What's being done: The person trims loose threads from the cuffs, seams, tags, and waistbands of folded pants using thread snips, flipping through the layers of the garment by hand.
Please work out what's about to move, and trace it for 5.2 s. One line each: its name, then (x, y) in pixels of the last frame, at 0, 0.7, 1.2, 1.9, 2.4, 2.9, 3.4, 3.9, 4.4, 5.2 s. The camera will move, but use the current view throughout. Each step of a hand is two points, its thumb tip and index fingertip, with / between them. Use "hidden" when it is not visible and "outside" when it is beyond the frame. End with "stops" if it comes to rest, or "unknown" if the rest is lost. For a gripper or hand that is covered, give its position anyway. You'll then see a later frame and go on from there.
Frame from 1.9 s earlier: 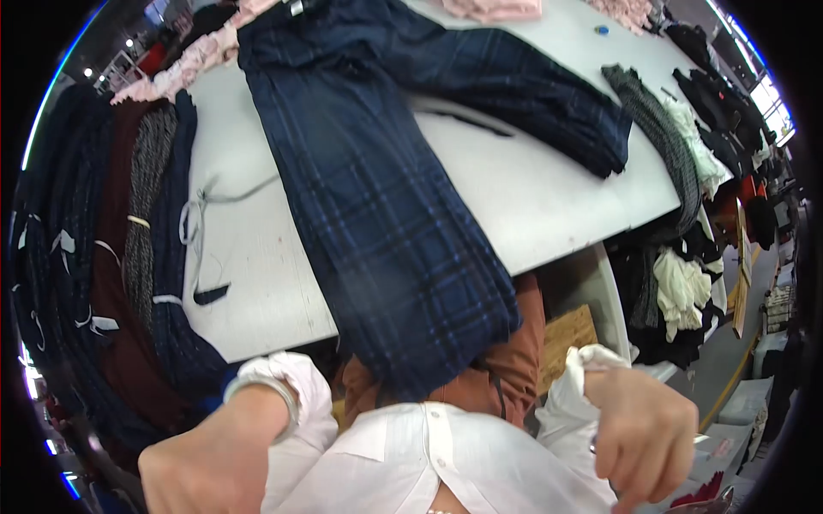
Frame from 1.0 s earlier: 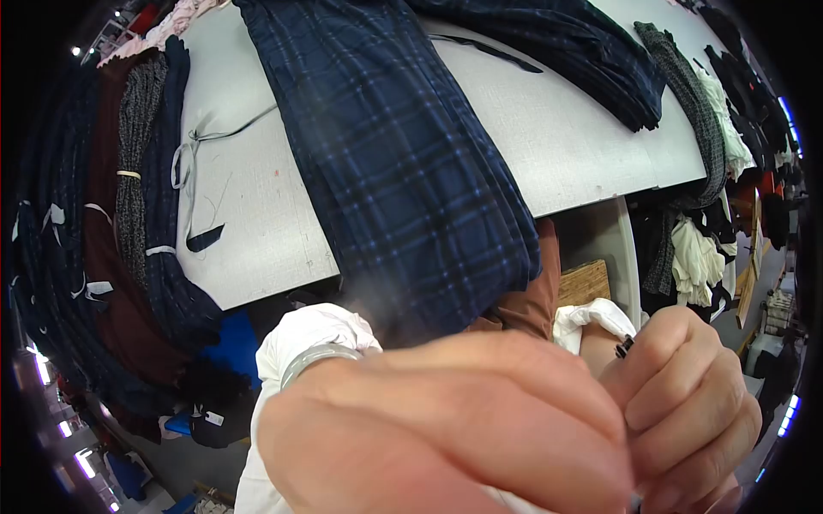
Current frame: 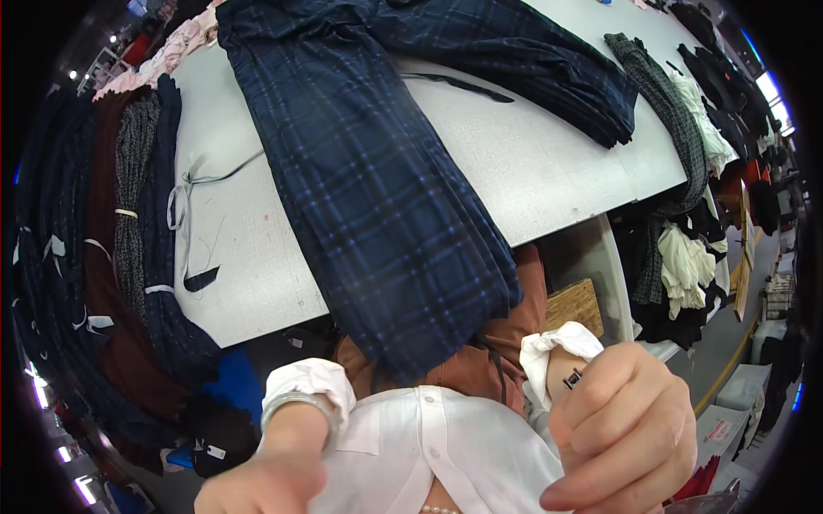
metal thread snips: hidden hidden hidden (663, 167) (667, 163) (650, 152) (663, 159) (632, 144) (668, 152) (654, 147)
stack of navy plaid pants: (360, 116) (360, 116) (402, 58) (476, 62) (476, 62) (502, 32) (514, 34) (510, 29) (517, 28) (532, 31)
left hand: outside (231, 481)/(260, 475) (377, 274)/(360, 257) (479, 297)/(463, 309) (612, 169)/(606, 172) (636, 135)/(638, 127) (636, 129)/(634, 131) (630, 120)/(629, 124) (629, 98)/(629, 104) (636, 124)/(635, 124)
right hand: outside/(575, 502) (655, 460)/(630, 466) (547, 280)/(545, 271) (654, 152)/(650, 153) (655, 147)/(651, 152) (639, 136)/(634, 137) (655, 146)/(648, 144) (639, 134)/(624, 140) (679, 150)/(664, 144) (642, 134)/(640, 138)

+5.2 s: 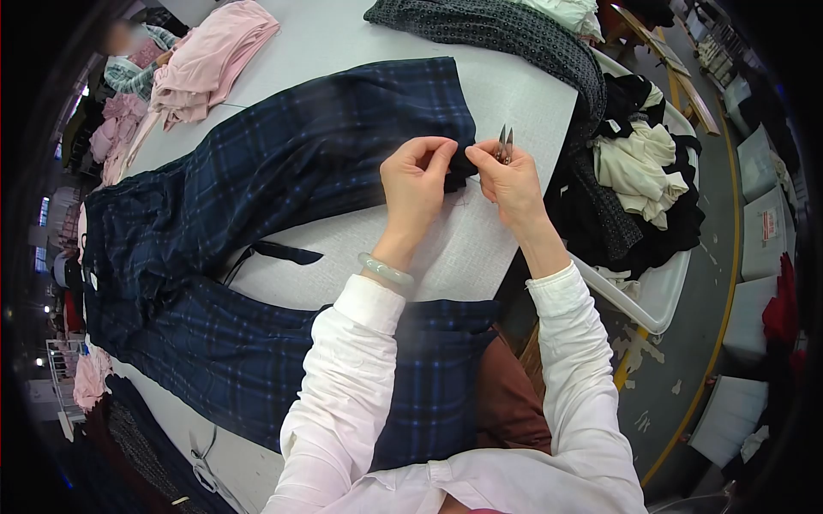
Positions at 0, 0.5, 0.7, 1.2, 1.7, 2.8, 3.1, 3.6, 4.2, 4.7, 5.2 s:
metal thread snips: (504, 146) (533, 149) (533, 168) (490, 185) (448, 183) (583, 282) (519, 329) (450, 413) (345, 506) (311, 429) (312, 363)
stack of navy plaid pants: (216, 238) (216, 234) (219, 234) (224, 240) (208, 247) (203, 257) (203, 296) (214, 353) (169, 328) (185, 286) (193, 288)
left hand: (454, 145)/(453, 143) (429, 136)/(418, 142) (441, 159)/(428, 134) (379, 129)/(385, 133) (367, 129)/(374, 130) (380, 127)/(390, 137) (421, 211)/(400, 157) (394, 414)/(406, 418) (227, 433)/(198, 420) (195, 358)/(199, 351) (210, 446)/(211, 434)
right hand: (473, 148)/(475, 155) (503, 141)/(498, 146) (509, 159)/(504, 162) (465, 186)/(468, 172) (432, 187)/(441, 181) (563, 270)/(552, 286) (490, 342)/(493, 319) (490, 427)/(481, 427) outside/(316, 487) (323, 422)/(285, 410) (421, 177)/(409, 139)

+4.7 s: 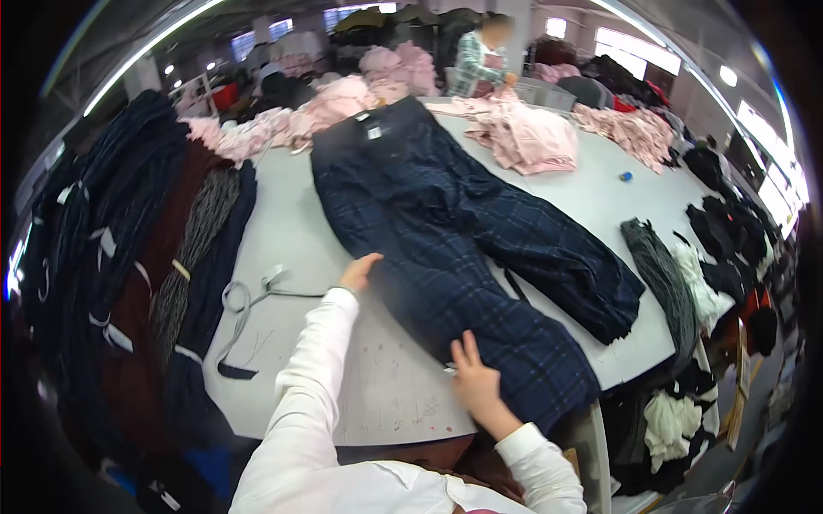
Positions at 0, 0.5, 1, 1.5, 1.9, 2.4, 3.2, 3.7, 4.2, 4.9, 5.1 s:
metal thread snips: (451, 369) (508, 340) (558, 312) (567, 297) (540, 282) (508, 265) hidden hidden hidden (553, 266) (543, 265)
stack of navy plaid pants: (457, 231) (467, 243) (473, 242) (455, 263) (392, 284) (388, 282) (417, 288) (419, 287) (415, 293) (415, 223) (403, 221)
gray fabric tie strip with tag: (267, 289) (267, 289) (267, 289) (267, 289) (267, 289) (267, 289) hidden hidden (443, 440) (494, 317) (481, 301)
left hand: (377, 255)/(380, 257) (434, 302)/(439, 300) (321, 207)/(318, 207) (311, 304)/(311, 285) (315, 378)/(306, 358) (404, 418)/(383, 408) (300, 347)/(304, 343) (304, 363)/(317, 364) (301, 381)/(321, 372) (187, 273)/(261, 215) (339, 309)/(361, 270)
right hand: (461, 373)/(459, 344) (596, 324)/(606, 305) (541, 298)/(547, 312) (548, 293)/(550, 303) (468, 277)/(472, 281) (496, 263)/(499, 259) (541, 315)/(540, 308) (528, 346)/(526, 342) (521, 366)/(498, 365) (569, 244)/(549, 223) (534, 246)/(516, 252)

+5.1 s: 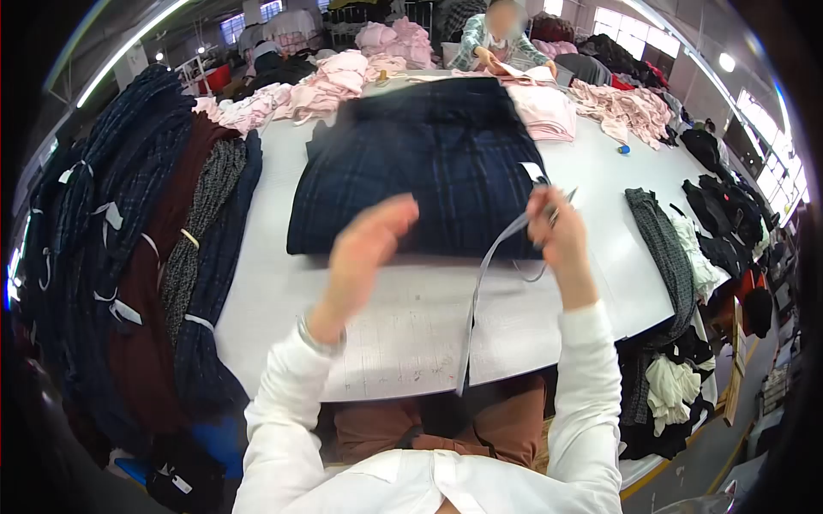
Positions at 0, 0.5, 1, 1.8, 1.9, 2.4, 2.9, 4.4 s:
metal thread snips: (561, 206) (430, 382) (521, 390) (604, 389) (612, 402) (633, 307) hidden (521, 318)
gray fabric tie strip with tag: (502, 244) (415, 391) (381, 352) (489, 417) (460, 426) (416, 316) (327, 242) (327, 242)
left hand: (387, 233)/(403, 201) (408, 414)/(412, 411) (280, 417)/(299, 437) (204, 386)/(230, 417) (185, 381)/(208, 405) (261, 275)/(260, 284) (322, 169)/(309, 173) (352, 261)/(345, 228)
right hand: (551, 189)/(536, 194) (405, 405)/(417, 419) (399, 360)/(388, 323) (575, 394)/(592, 398) (589, 405)/(606, 407) (616, 304)/(619, 315) (524, 187)/(536, 189) (505, 328)/(502, 321)

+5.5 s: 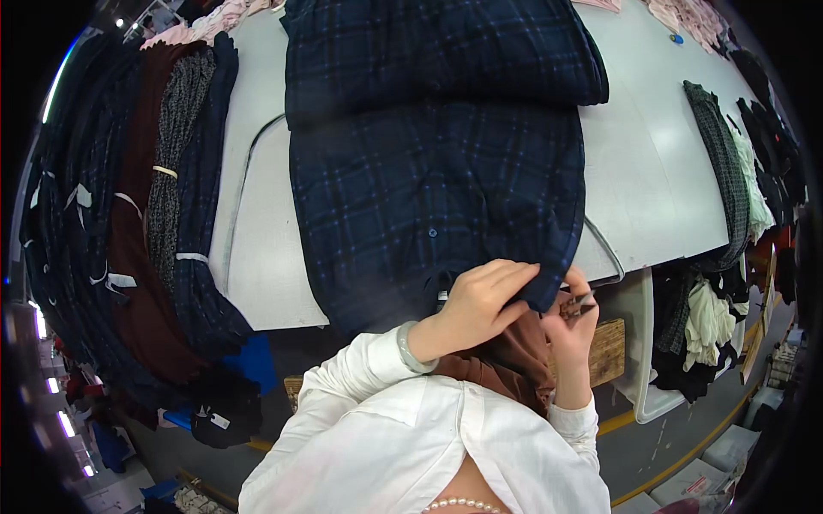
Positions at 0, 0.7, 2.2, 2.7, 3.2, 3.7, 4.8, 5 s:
metal thread snips: (577, 306) (571, 309) (600, 174) (614, 199) (593, 198) (602, 315) (605, 211) (599, 226)
single pair of navy plaid pants: (435, 212) (454, 196) (463, 186) (471, 189) (471, 191) (502, 205) (443, 192) (446, 193)
left hand: (522, 309)/(535, 271) (499, 294)/(519, 278) (572, 191)/(570, 185) (586, 177)/(584, 179) (583, 178)/(581, 182) (434, 244)/(436, 208) (321, 217)/(330, 213) (337, 230)/(341, 227)
right hand: (538, 302)/(553, 271) (536, 311)/(545, 293) (585, 176)/(589, 181) (618, 179)/(602, 198) (593, 180)/(590, 201) (574, 310)/(593, 292) (597, 194)/(583, 192) (589, 224)/(583, 222)

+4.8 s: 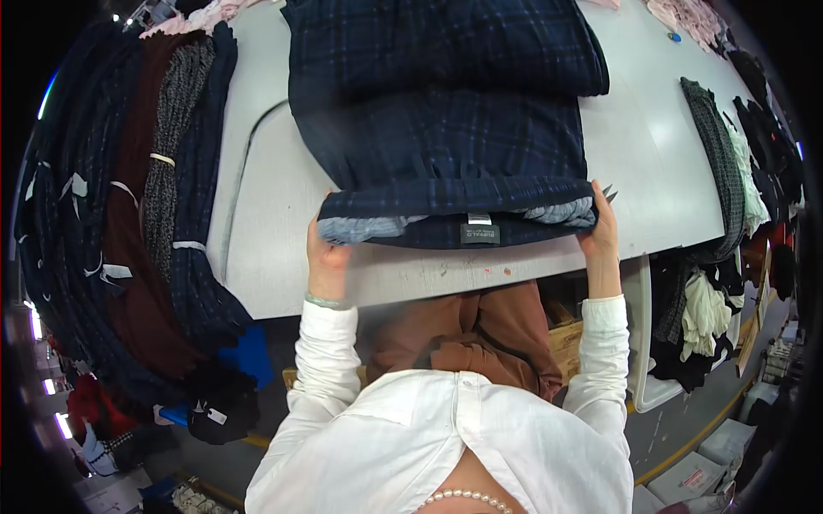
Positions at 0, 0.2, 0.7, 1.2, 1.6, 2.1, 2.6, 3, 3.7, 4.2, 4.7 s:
metal thread snips: (607, 197) (602, 211) (586, 247) (497, 172) (407, 117) (474, 122) (556, 137) (568, 153) (567, 177) (576, 146) (591, 206)
single pair of navy plaid pants: (450, 173) (453, 176) (469, 180) (446, 148) (430, 136) (423, 136) (451, 121) (466, 123) (472, 110) (473, 121) (452, 173)
left hand: (325, 200)/(335, 196) (341, 213)/(344, 210) (407, 192)/(410, 192) (316, 134)/(343, 120) (309, 136)/(333, 121) (320, 122)/(321, 108) (503, 138)/(508, 133) (509, 158)/(509, 152) (453, 183)/(458, 155) (442, 132)/(437, 151) (391, 218)/(383, 203)
right hand: (599, 180)/(585, 178) (591, 209)/(586, 207) (570, 242)/(565, 249) (416, 141)/(407, 128) (387, 138)/(409, 113) (459, 113)/(484, 94) (523, 139)/(517, 119) (524, 181)/(515, 132) (547, 171)/(551, 146) (552, 139)/(552, 153) (555, 214)/(558, 209)

